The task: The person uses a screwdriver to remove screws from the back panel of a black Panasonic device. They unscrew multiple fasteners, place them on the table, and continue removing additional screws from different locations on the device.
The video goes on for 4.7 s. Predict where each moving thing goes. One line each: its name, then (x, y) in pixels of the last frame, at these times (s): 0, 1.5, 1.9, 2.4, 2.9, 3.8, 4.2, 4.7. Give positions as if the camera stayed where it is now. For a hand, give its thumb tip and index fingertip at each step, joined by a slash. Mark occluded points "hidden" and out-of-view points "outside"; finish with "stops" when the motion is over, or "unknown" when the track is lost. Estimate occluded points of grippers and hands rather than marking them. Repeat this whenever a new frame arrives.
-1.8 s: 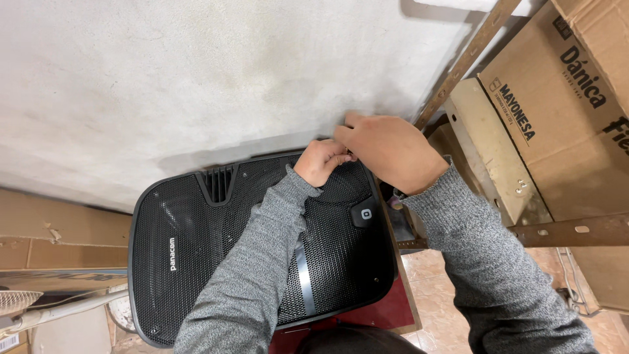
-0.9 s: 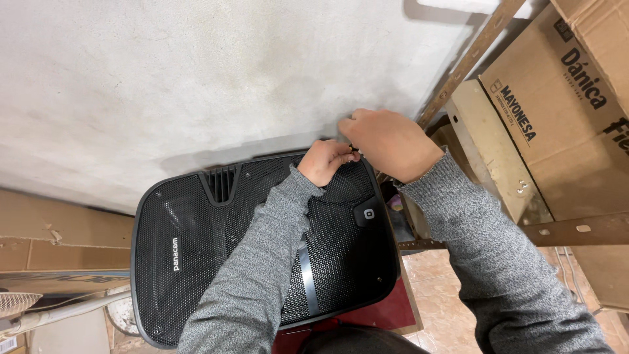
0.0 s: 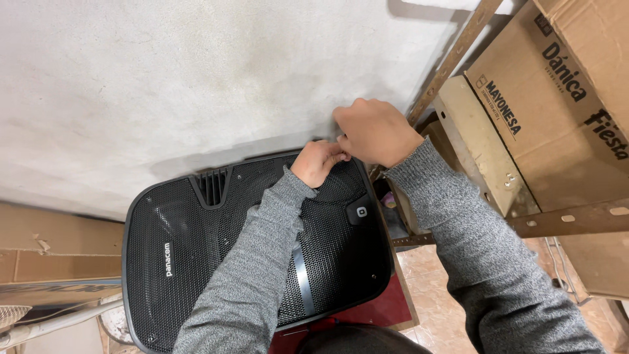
right hand: (343, 137)/(352, 132) (350, 137)/(350, 136) (358, 132)/(345, 130) (334, 131)/(353, 132) (357, 141)/(359, 138) (357, 142)/(358, 129) (351, 135)/(361, 137) (354, 143)/(352, 132)

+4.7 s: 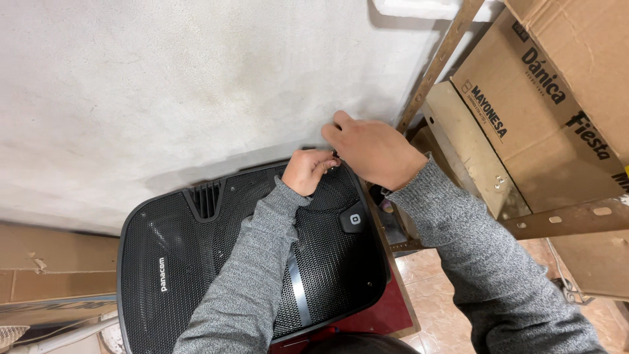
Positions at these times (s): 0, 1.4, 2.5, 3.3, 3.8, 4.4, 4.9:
right hand: (345, 151)/(342, 140) (350, 141)/(352, 145) (333, 151)/(357, 142) (333, 149)/(345, 143) (333, 150)/(340, 148) (344, 146)/(339, 143) (327, 149)/(352, 151)

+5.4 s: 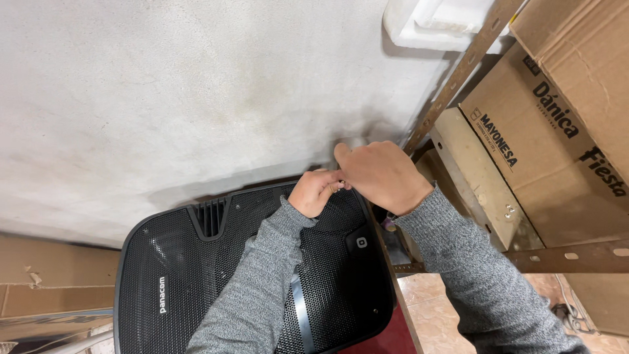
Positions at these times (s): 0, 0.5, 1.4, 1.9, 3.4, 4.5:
black and yellow screwdriver: (342, 173) (343, 172) (341, 173) (343, 167) (448, 271) outside
left hand: (348, 182)/(346, 188) (349, 182)/(339, 192) (349, 183)/(339, 193) (343, 186)/(333, 192) (317, 166)/(327, 165) outside
right hand: (350, 172)/(348, 163) (351, 173)/(348, 167) (353, 176)/(353, 170) (329, 173)/(359, 177) (449, 272)/(465, 260) outside

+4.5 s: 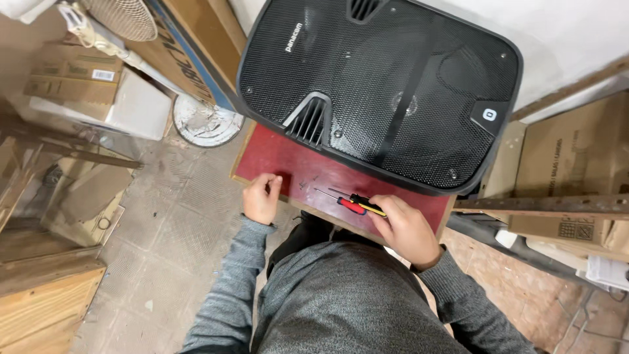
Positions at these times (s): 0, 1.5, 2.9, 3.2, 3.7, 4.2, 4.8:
black and yellow screwdriver: (364, 204) (339, 205) (342, 210) (343, 209) (341, 206) (334, 193) (333, 111)
small dark screw: hidden hidden hidden hidden hidden (232, 126) (242, 94)
left hand: (280, 177)/(277, 179) (312, 193)/(315, 187) (314, 180)/(317, 177) (301, 173)/(305, 170) (273, 164)/(271, 164) (230, 121)/(229, 114) (236, 94)/(239, 88)
right hand: (369, 214)/(367, 201) (342, 216)/(340, 201) (344, 219)/(344, 206) (343, 218)/(344, 206) (341, 217)/(342, 204) (340, 202)/(343, 185) (342, 113)/(356, 91)

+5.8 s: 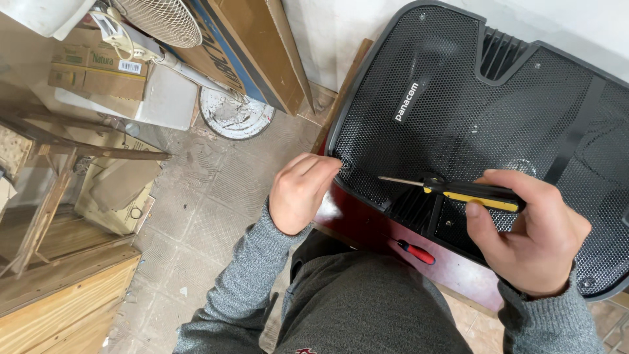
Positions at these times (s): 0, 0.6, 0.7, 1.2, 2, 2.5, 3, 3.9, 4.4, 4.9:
black and yellow screwdriver: (458, 192) (464, 200) (464, 201) (461, 198) (409, 160) (403, 157) (394, 159) (381, 154) stops
left hand: (336, 167)/(338, 164) (343, 164)/(347, 162) (343, 163)/(349, 159) (343, 163)/(352, 160) (351, 165)/(352, 159) (351, 166)/(354, 157) (351, 166)/(355, 157) (346, 157)/(354, 153) stops
right hand: (474, 197)/(496, 175) (477, 205)/(496, 185) (478, 206)/(495, 187) (476, 205)/(494, 184) (421, 163)/(425, 139) (414, 162)/(416, 136) (405, 159)/(404, 136) (401, 156)/(374, 127) (388, 162)/(380, 137) (349, 163)/(422, 158)

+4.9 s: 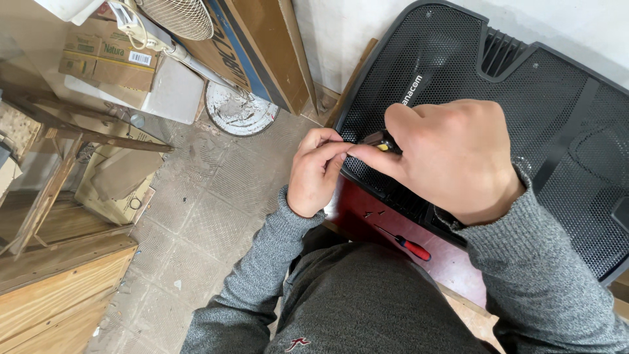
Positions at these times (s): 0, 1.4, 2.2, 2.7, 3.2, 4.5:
black and yellow screwdriver: (379, 142) (381, 137) (604, 133) hidden hidden (393, 147)
left hand: (342, 151)/(354, 145) (352, 152)/(352, 145) (346, 147)/(342, 149) (340, 143)/(329, 143) (335, 139)/(332, 139) (337, 157)/(345, 153)
right hand: (348, 151)/(417, 148) (355, 143)/(409, 136) (605, 155)/outside unknown

